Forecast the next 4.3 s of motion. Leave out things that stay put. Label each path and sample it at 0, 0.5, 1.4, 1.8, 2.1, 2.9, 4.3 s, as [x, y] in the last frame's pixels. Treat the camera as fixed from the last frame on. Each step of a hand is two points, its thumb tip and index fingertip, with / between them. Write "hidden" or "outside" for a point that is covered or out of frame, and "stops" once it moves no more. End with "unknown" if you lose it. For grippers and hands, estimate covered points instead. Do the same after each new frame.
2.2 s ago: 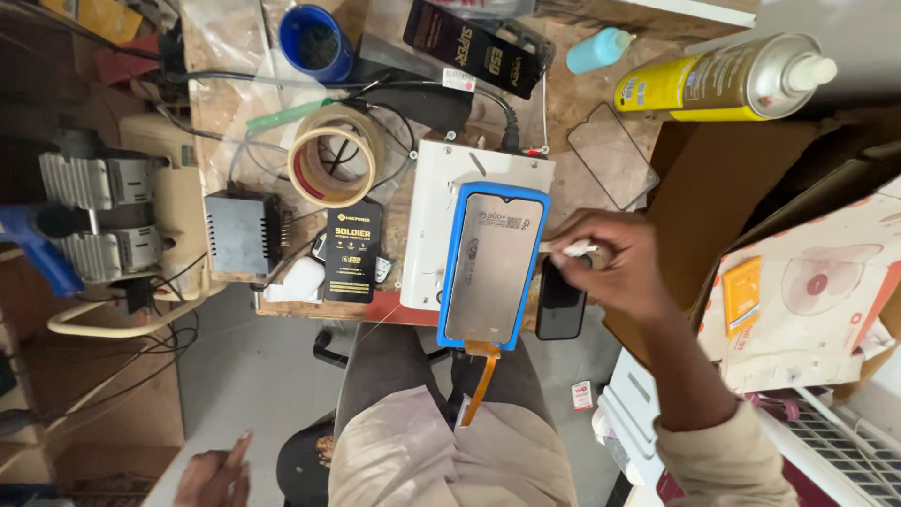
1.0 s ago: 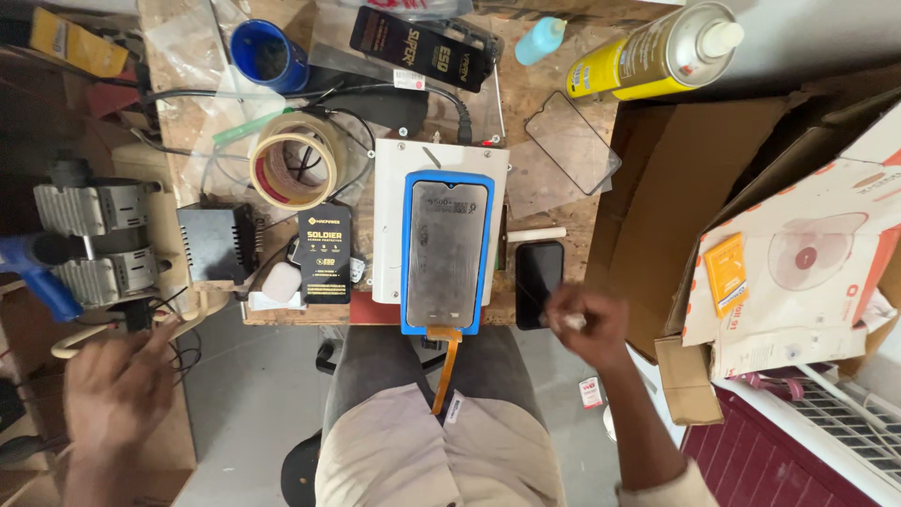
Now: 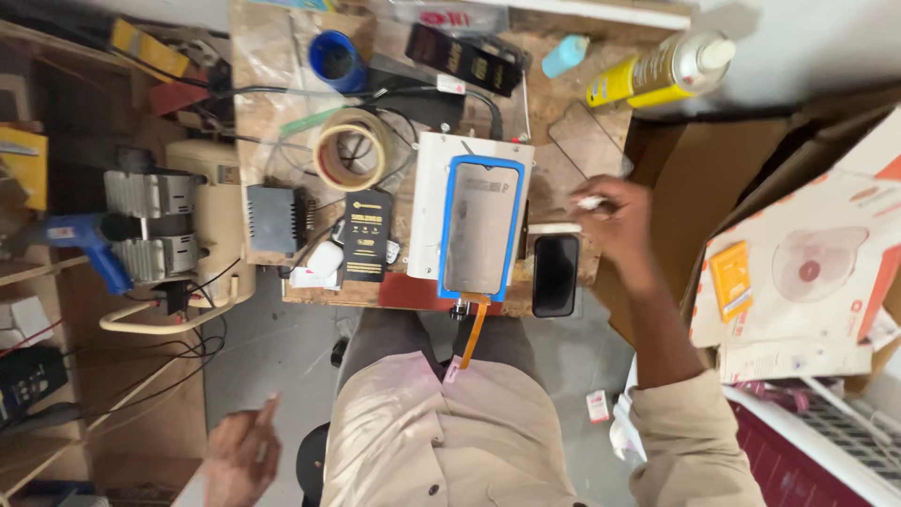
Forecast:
small white tissue wad: [590, 203] [518, 233] [603, 337] [550, 296] [664, 471] [620, 217] [589, 348]
left hand: [273, 429]/[277, 396] [261, 483]/[262, 446] [256, 325]/[266, 297] [215, 359]/[225, 328] [396, 303]/[419, 270] [269, 422]/[276, 391] [217, 359]/[244, 325]
right hand: [577, 208]/[577, 200] [508, 248]/[510, 241] [589, 345]/[593, 341] [541, 302]/[540, 300] [647, 471]/[655, 473] [606, 222]/[609, 223] [571, 352]/[576, 350]

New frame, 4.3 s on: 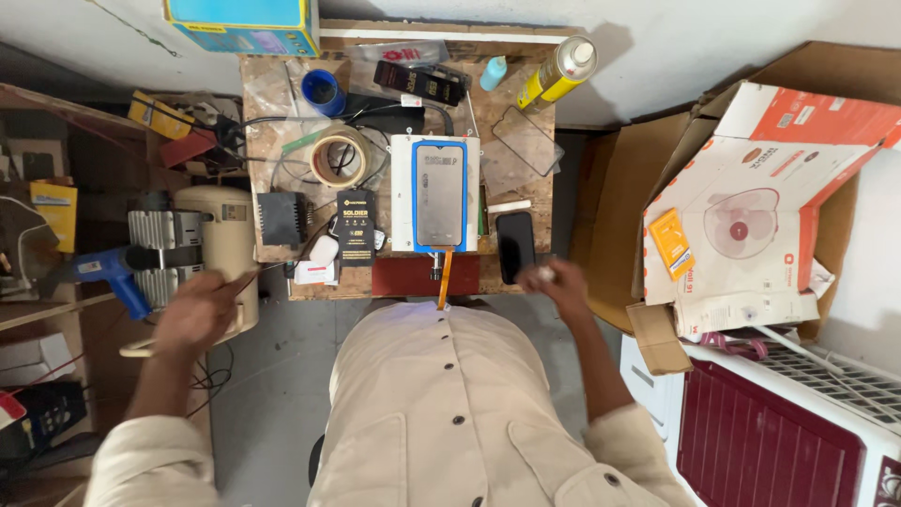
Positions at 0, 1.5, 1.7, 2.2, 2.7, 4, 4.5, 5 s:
small white tissue wad: [545, 275] [583, 355] [623, 407] [523, 325] [543, 388] [635, 313] [625, 252] [619, 246]
small greenish tool with thin cutting wire: hidden hidden hidden hidden hidden [303, 80] [350, 27] [342, 35]
left hand: [234, 298]/[255, 267] [309, 256]/[334, 226] [372, 242]/[405, 220] [251, 245]/[274, 221] [323, 243]/[341, 225] [337, 92]/[315, 87] [373, 36]/[357, 30] [357, 46]/[343, 43]
right hand: [531, 281]/[535, 278] [570, 357]/[572, 353] [612, 407]/[619, 412] [513, 329]/[521, 330] [528, 385]/[534, 391] [617, 306]/[624, 303] [611, 247]/[614, 237] [606, 246]/[607, 231]

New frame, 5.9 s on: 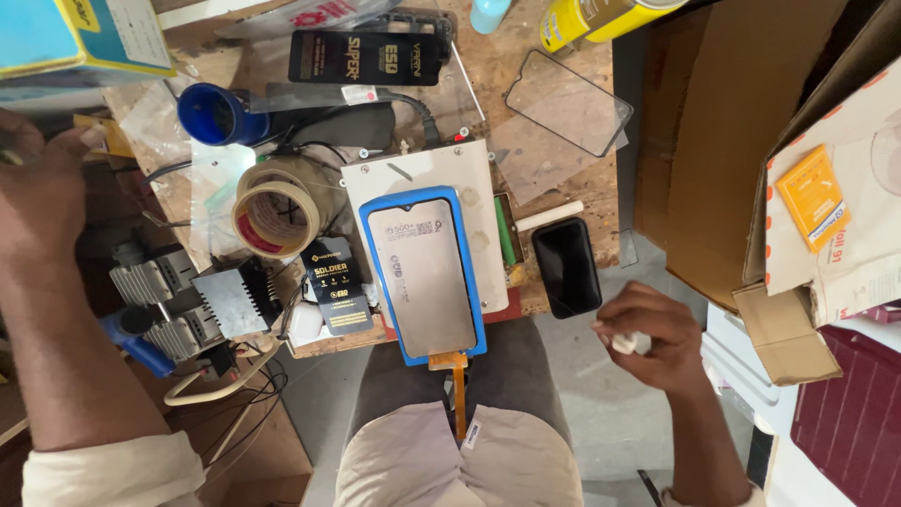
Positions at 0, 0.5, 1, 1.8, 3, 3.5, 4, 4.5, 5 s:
small white tissue wad: [631, 342] [554, 290] [550, 295] [604, 385] [704, 346] [698, 307] [617, 360] [628, 306] [754, 121]
small greenish tool with thin cutting wire: [10, 155] hidden hidden [83, 181] [124, 355] [223, 423] [207, 413] [240, 445] [193, 328]
left hand: [83, 157]/[51, 155] [41, 160]/[44, 158] [40, 182]/[21, 168] [139, 170]/[124, 189] [160, 331]/[158, 342] [246, 399]/[252, 379] [235, 398]/[238, 380] [268, 429]/[275, 415] [234, 324]/[208, 329]
right hand: [602, 338]/[600, 326] [532, 284]/[529, 268] [529, 295]/[528, 283] [577, 383]/[584, 382] [670, 341]/[674, 336] [665, 306]/[669, 304] [588, 353]/[616, 363] [601, 312]/[608, 308] [713, 117]/[722, 117]

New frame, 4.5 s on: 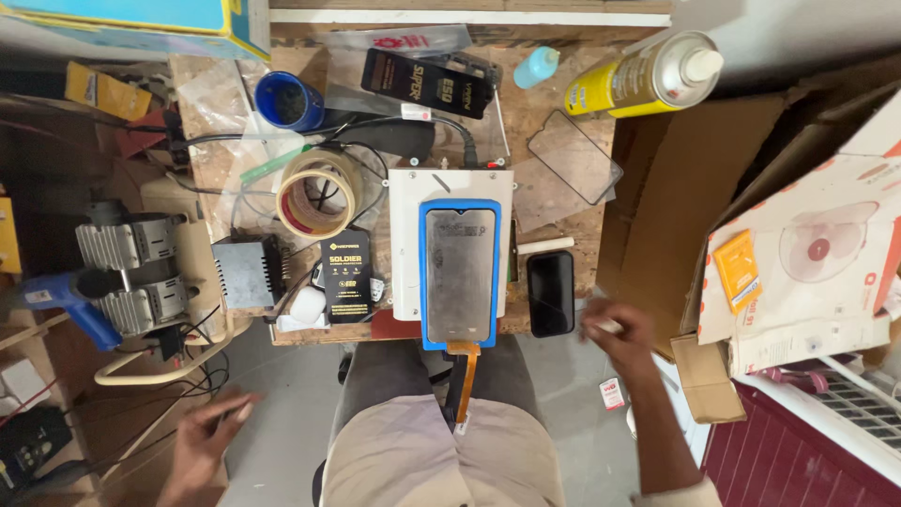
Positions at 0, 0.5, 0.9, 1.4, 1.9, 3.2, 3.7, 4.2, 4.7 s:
small white tissue wad: [608, 325] [725, 189] [581, 225] [555, 245] [578, 225] [627, 206] [590, 286] [549, 287] [652, 283]
small greenish tool with thin cutting wire: [215, 422] [217, 286] hidden hidden hidden [52, 174] [63, 236] [82, 362] [108, 370]
left hand: [248, 409]/[256, 396] [256, 289]/[232, 290] [87, 179]/[65, 190] [67, 160]/[49, 174] [61, 122]/[33, 132] [114, 165]/[91, 176] [113, 226]/[108, 231] [123, 337]/[121, 344] [143, 360]/[146, 364]
right hand: [585, 329]/[591, 326] [696, 181]/[703, 182] [568, 223]/[572, 216] [540, 245]/[543, 237] [559, 219]/[562, 210] [609, 204]/[606, 187] [573, 286]/[570, 274] [540, 294]/[537, 281] [629, 301]/[636, 280]

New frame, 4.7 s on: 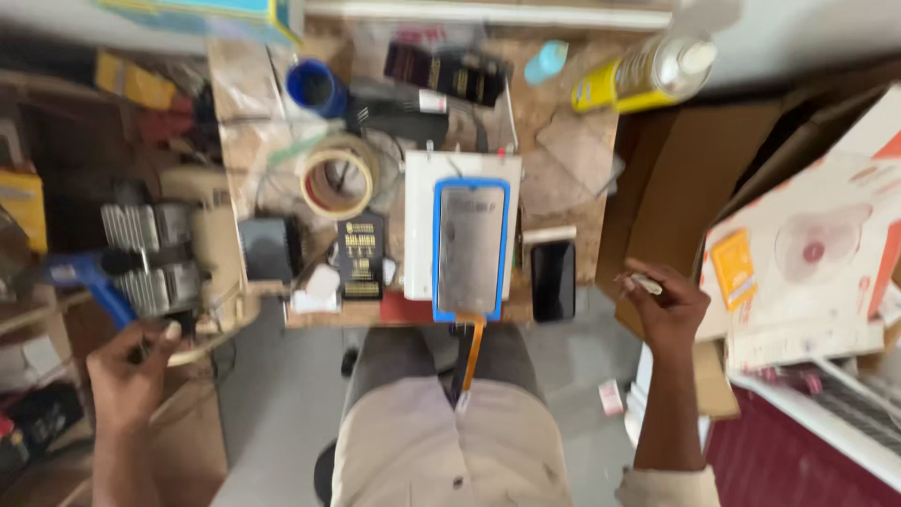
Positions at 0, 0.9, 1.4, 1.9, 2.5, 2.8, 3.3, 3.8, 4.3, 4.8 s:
small white tissue wad: [648, 284] [535, 279] [516, 301] [519, 270] [517, 287] [515, 285] [535, 250] [564, 260] [614, 337] [595, 268]
small greenish tool with thin cutting wire: [139, 351] [168, 365] [200, 332] [239, 299] [236, 307] [236, 308] [237, 313] [259, 322] [268, 333] [279, 353]
left hand: [172, 343]/[173, 348] [202, 349]/[202, 352] [238, 317]/[237, 322] [272, 285]/[266, 290] [269, 292]/[264, 298] [270, 293]/[266, 300] [269, 297]/[266, 304] [292, 315]/[289, 321] [296, 327]/[293, 329] [308, 346]/[304, 348]
right hand: [627, 301]/[633, 281] [508, 278]/[506, 259] [520, 306]/[501, 280] [526, 266]/[524, 260] [526, 285]/[510, 245] [516, 281]/[505, 273] [538, 255]/[537, 245] [579, 256]/[563, 236] [610, 347]/[608, 337] [593, 271]/[590, 266]

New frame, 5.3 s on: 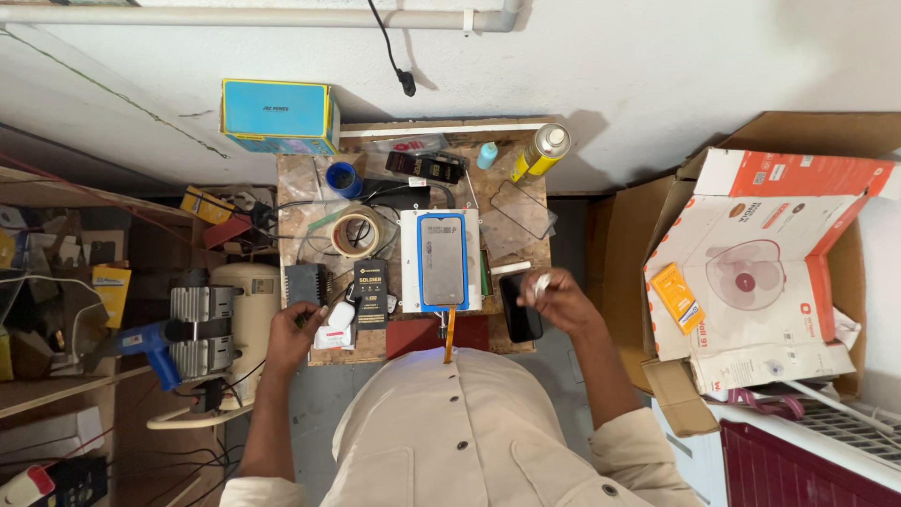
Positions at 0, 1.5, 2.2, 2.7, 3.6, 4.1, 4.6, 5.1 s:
small white tissue wad: [541, 283] [506, 262] [528, 267] [501, 232] hidden hidden hidden hidden
small greenish tool with thin cutting wire: [303, 318] [310, 325] [307, 323] [308, 324] [307, 317] [305, 323] [304, 328] [282, 353]
left hand: [327, 310]/[323, 317] [333, 319]/[329, 326] [330, 316]/[327, 322] [331, 317]/[326, 324] [330, 312]/[328, 310] [379, 310]/[387, 278] [313, 322]/[322, 297] [294, 348]/[306, 321]
right hand: [537, 294]/[529, 282] [519, 256]/[519, 254] [524, 269]/[519, 256] [510, 237]/[508, 235] [517, 259]/[513, 259] [584, 229]/[580, 226] [520, 288]/[521, 285] [499, 283]/[501, 278]

